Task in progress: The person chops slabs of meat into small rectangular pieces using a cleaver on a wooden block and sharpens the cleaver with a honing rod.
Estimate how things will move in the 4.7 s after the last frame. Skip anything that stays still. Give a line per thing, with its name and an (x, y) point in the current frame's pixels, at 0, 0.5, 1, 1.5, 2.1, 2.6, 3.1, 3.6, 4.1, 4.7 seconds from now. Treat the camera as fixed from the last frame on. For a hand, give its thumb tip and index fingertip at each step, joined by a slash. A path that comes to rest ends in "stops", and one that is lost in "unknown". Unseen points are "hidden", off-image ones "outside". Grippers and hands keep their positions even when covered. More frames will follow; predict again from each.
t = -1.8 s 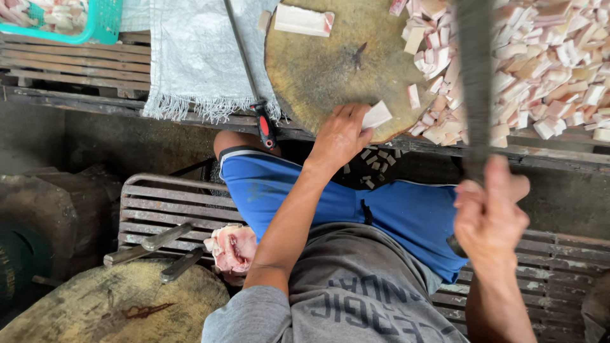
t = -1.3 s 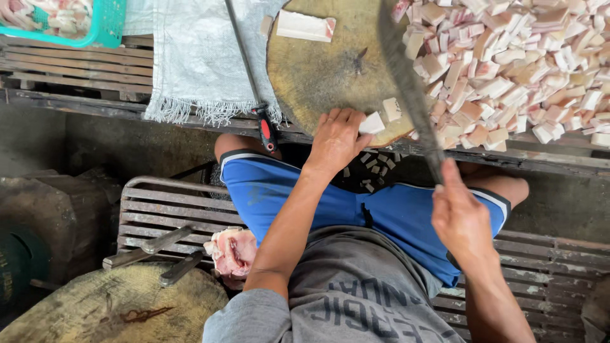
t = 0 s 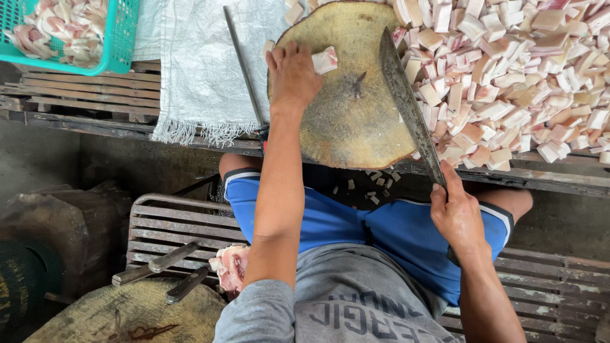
long steel cleaver: (416, 122) (417, 132) (417, 137) (478, 124) (435, 124) (492, 128) (509, 142) (395, 149) (409, 105) (402, 62)
pork fat strip with pink end: (318, 62) (375, 145) (375, 150) (374, 148) (373, 148) (371, 147) (369, 150) (369, 147) hidden hidden
left hand: (315, 80)/(306, 54) (368, 161)/(369, 139) (353, 173)/(356, 145) (360, 173)/(360, 153) (364, 170)/(360, 155) (366, 166)/(363, 153) (367, 169)/(358, 153) (363, 163)/(361, 156) (361, 159)/(358, 157) (449, 117)/(455, 93)
right hand: (438, 188)/(445, 162) (431, 198)/(445, 167) (429, 208)/(435, 180) (453, 204)/(484, 188) (434, 203)/(453, 187) (460, 216)/(484, 194) (476, 225)/(502, 210) (423, 218)/(429, 186) (444, 163)/(443, 136) (431, 122)/(432, 96)

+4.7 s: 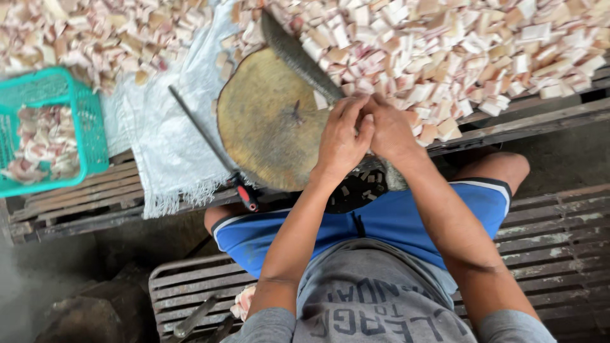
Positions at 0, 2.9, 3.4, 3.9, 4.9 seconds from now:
long steel cleaver: (317, 78) (382, 71) stops
large folded slabs of pork skin: hidden outside outside outside (547, 89)
left hand: (368, 114)/(365, 92) outside unknown
right hand: (362, 120)/(356, 97) outside outside outside (521, 101)/(495, 92)

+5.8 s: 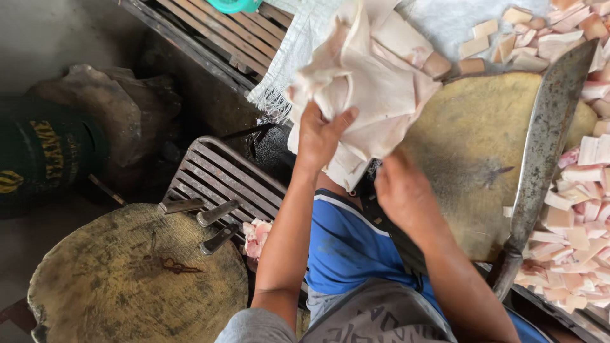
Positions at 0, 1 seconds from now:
left hand: (354, 108)/(343, 95) (338, 167)/(336, 152)
right hand: (381, 173)/(382, 153) (392, 270)/(383, 252)

